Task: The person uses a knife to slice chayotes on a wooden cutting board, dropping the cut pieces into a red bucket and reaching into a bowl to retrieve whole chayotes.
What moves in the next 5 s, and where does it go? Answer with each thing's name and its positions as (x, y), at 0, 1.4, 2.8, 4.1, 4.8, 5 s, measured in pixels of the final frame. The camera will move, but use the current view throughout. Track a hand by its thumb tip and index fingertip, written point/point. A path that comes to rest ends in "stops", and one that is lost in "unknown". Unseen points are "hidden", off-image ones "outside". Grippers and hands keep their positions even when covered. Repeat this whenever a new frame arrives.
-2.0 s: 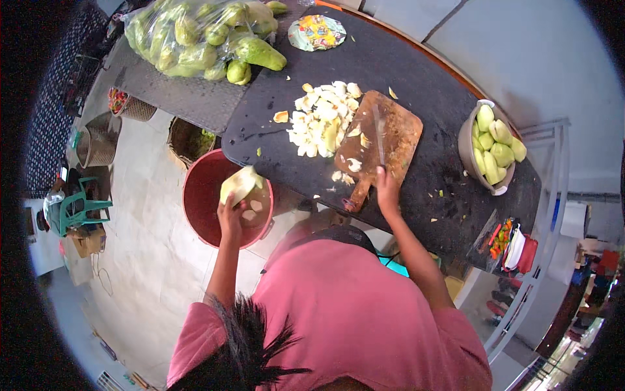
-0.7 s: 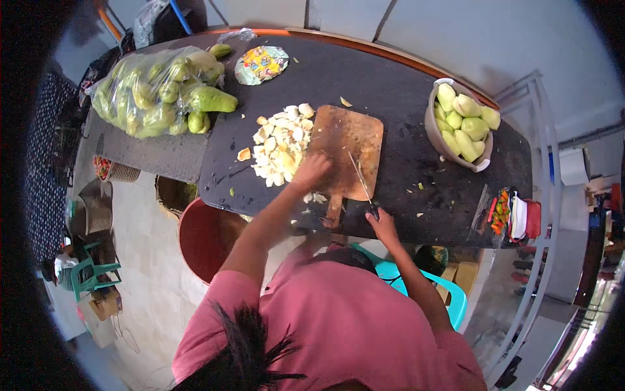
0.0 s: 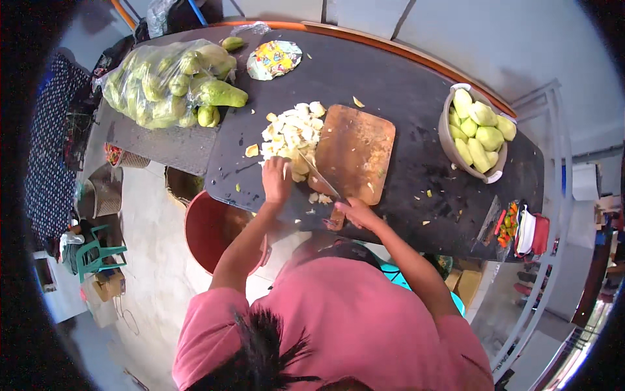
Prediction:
kitchen knife with black handle: (324, 183) (366, 191) (390, 193) (374, 183) (378, 170) (388, 182)
peeled pale green chayote: hidden (468, 120) (481, 133) (351, 182) (351, 182) (356, 174)
left hand: (292, 168)/(292, 160) (380, 139)/(383, 131) (480, 121)/(478, 125) (360, 160)/(358, 142) (318, 143)/(315, 134) (364, 173)/(360, 152)
right hand: (344, 200)/(348, 205) (379, 210)/(386, 201) (394, 210)/(397, 206) (375, 192)/(385, 183) (385, 199)/(394, 198) (390, 207)/(393, 216)

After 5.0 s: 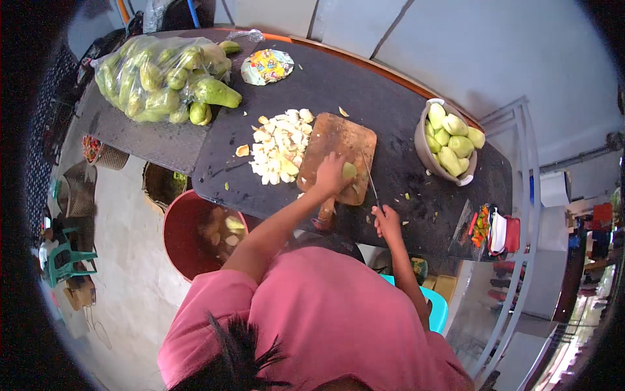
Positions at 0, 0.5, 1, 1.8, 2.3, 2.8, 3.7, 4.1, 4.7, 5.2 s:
kitchen knife with black handle: (372, 184) (360, 179) (345, 173) (340, 174) (335, 176) (334, 173) (327, 167) (334, 179) (333, 187) (334, 184)
peeled pale green chayote: (347, 173) (332, 172) (328, 172) stops
left hand: (350, 175)/(347, 156) (333, 172)/(330, 156) (323, 171)/(321, 159) (324, 169)/(320, 159) (324, 170)/(318, 160) (322, 171)/(318, 162) (322, 169)/(315, 156) (344, 137)/(344, 127) (343, 147)/(336, 135) (339, 143)/(333, 129)
right hand: (374, 207)/(376, 215) (368, 206)/(367, 213) (355, 202)/(355, 210) (352, 202)/(354, 210) (347, 205)/(350, 209) (346, 199)/(353, 200) (336, 191)/(341, 194) (336, 192)/(343, 192) (334, 195)/(339, 195) (335, 190)/(340, 189)

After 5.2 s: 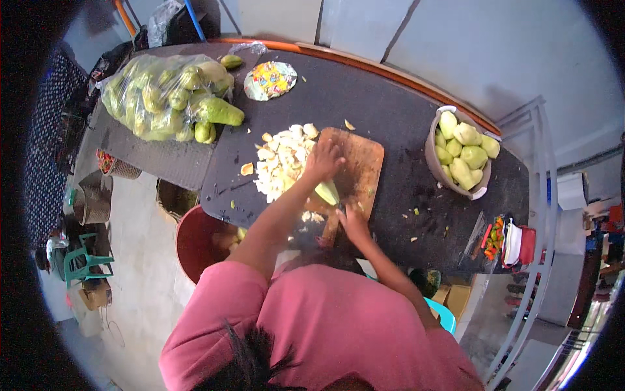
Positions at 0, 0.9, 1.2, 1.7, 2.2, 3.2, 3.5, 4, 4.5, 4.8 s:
kitchen knife with black handle: (338, 202) (335, 195) (337, 202) (335, 202) (335, 201) (336, 174) (346, 170) (343, 188) (344, 196) (345, 201)
peeled pale green chayote: (327, 192) (327, 192) (327, 192) (327, 192) (327, 192) (308, 228) (308, 221) (308, 179) (305, 159) (308, 161)
left hand: (343, 159)/(337, 144) (372, 107)/(367, 86) (366, 137)/(363, 111) (341, 156)/(336, 139) (339, 157)/(333, 140) (307, 241)/(310, 217) (307, 233)/(304, 210) (304, 174)/(305, 172) (289, 154)/(302, 147) (292, 153)/(305, 146)
right hand: (338, 209)/(345, 207) (336, 210)/(345, 207) (337, 209)/(344, 208) (335, 213)/(342, 212) (337, 210)/(345, 209) (347, 199)/(351, 206) (358, 197)/(362, 197) (365, 224)/(364, 225) (363, 230)/(370, 226) (365, 236)/(374, 228)

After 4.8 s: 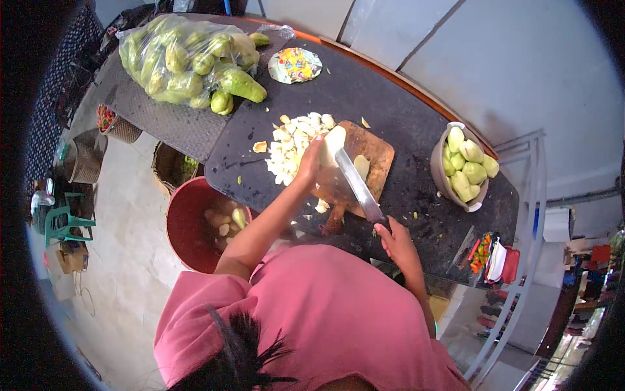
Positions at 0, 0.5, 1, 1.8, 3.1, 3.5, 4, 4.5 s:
kitchen knife with black handle: (360, 190) (366, 188) (367, 196) (367, 188) (356, 202) (355, 204) stops
peeled pale green chayote: (332, 146) (331, 149) (334, 146) (337, 141) (324, 183) stops
left hand: (319, 135)/(329, 132) (326, 132)/(335, 134) (320, 126)/(339, 135) (322, 122)/(344, 130) (321, 186)/(315, 179) stops
right hand: (376, 226)/(383, 220) (383, 229)/(391, 223) (384, 238)/(394, 231) (379, 231)/(380, 235) (369, 226)/(375, 231) (367, 230)/(372, 239) stops

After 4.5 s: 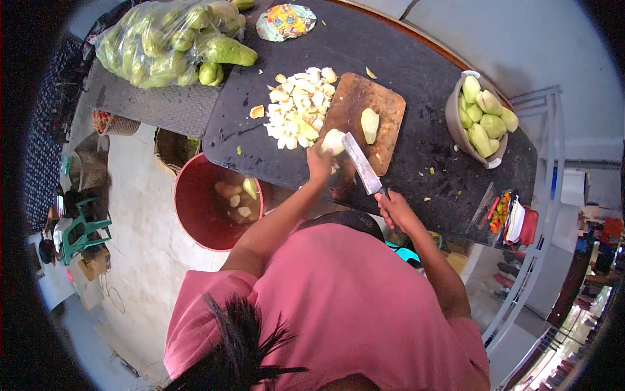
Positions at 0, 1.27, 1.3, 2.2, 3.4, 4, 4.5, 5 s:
left hand: (330, 149)/(324, 140) (331, 150)/(327, 138) (331, 150)/(327, 137) (335, 142)/(341, 127) (334, 153)/(324, 131) (334, 153)/(326, 130) stops
right hand: (378, 195)/(383, 204) (373, 190)/(379, 201) (374, 188)/(378, 199) (386, 189)/(391, 199) (386, 185)/(393, 191) (387, 180)/(395, 181) (384, 193)/(390, 191) (376, 193)/(382, 202)

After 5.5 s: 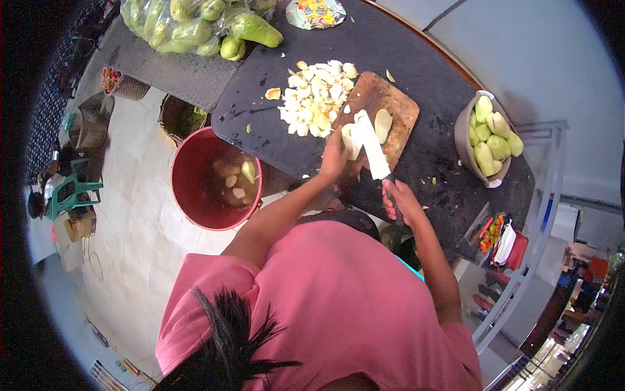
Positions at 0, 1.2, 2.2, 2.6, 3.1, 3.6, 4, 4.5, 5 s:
left hand: (349, 149)/(339, 126) (348, 147)/(339, 120) (348, 146)/(343, 124) (349, 146)/(345, 124) (348, 142)/(344, 121) (348, 136)/(344, 127) stops
right hand: (387, 181)/(386, 193) (390, 188)/(393, 197) (381, 189)/(381, 195) (384, 187)/(393, 183) (378, 185)/(382, 182) (392, 189)/(401, 186) (391, 190)/(401, 189) (385, 190)/(389, 201) (390, 190)/(397, 191)

